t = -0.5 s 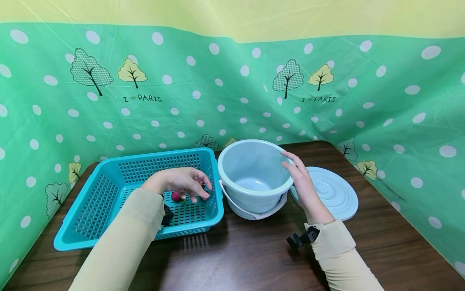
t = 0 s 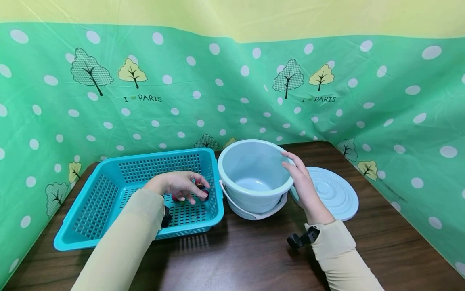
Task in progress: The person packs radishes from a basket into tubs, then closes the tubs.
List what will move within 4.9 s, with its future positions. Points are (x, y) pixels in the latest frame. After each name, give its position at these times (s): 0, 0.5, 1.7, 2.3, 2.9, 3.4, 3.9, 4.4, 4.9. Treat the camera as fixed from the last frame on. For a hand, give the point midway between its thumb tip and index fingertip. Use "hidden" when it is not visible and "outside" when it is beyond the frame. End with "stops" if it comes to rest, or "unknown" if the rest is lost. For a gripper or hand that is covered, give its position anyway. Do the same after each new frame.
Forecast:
red radish: (203, 196) (203, 196) (204, 199) (203, 202) (203, 199) (203, 197) (203, 192) (202, 186) (203, 183)

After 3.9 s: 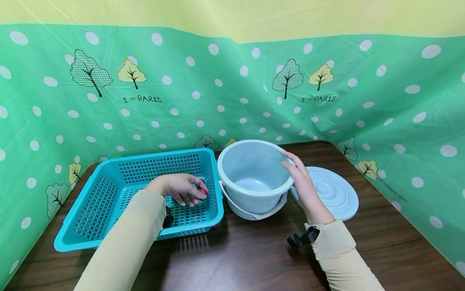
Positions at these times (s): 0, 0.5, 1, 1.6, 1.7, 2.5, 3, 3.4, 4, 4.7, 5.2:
red radish: (203, 192) (201, 187) (203, 183) (200, 177) (199, 174) (194, 168) (193, 165) (202, 161) (218, 160) (246, 157) (253, 162)
left hand: (212, 197) (213, 191) (215, 187) (210, 180) (210, 178) (205, 170) (206, 165) (213, 160) (230, 158) (257, 155) (266, 160)

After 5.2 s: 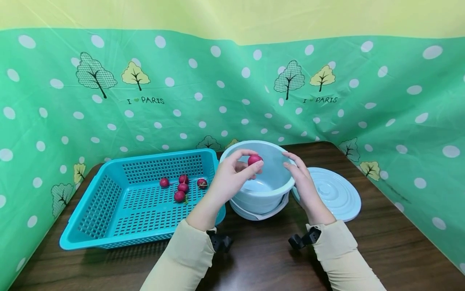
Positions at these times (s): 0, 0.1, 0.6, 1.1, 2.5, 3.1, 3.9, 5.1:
red radish: (255, 162) (256, 163) (257, 167) (262, 169) hidden hidden hidden hidden
left hand: (267, 160) (269, 162) (272, 166) (271, 165) (257, 153) (256, 151) (213, 136) (202, 144)

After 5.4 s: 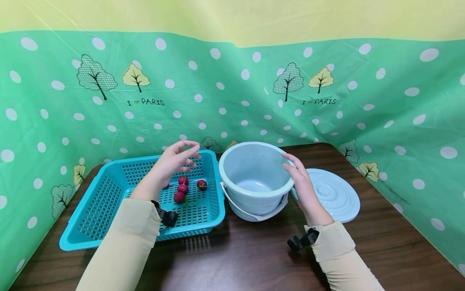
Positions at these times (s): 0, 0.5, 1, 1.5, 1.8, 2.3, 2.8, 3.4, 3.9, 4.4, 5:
left hand: (204, 146) (204, 150) (208, 162) (213, 177) (214, 177) (212, 174) (213, 178) (205, 178) (209, 183) (212, 186) (211, 192)

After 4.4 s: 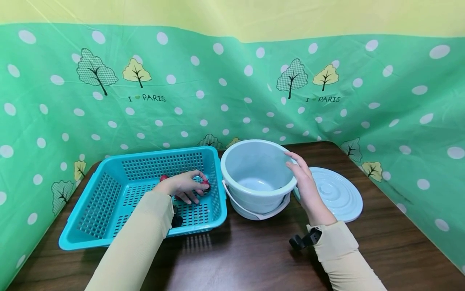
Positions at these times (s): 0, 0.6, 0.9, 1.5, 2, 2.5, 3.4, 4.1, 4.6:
red radish: (206, 186) (204, 190) (204, 188) (207, 190) (206, 192) (207, 189) (206, 157) (225, 163) (235, 165)
left hand: (214, 184) (212, 190) (213, 188) (213, 188) (215, 193) (216, 190) (212, 157) (232, 163) (243, 165)

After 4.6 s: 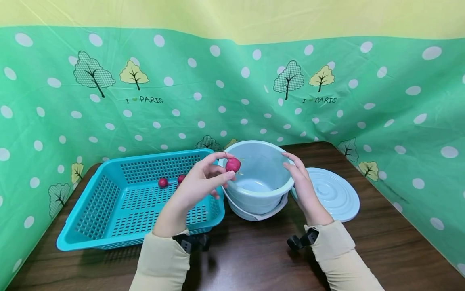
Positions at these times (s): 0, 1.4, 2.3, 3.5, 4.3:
red radish: (232, 166) (250, 166) hidden hidden hidden
left hand: (241, 165) (260, 166) (258, 169) (250, 167) (237, 168)

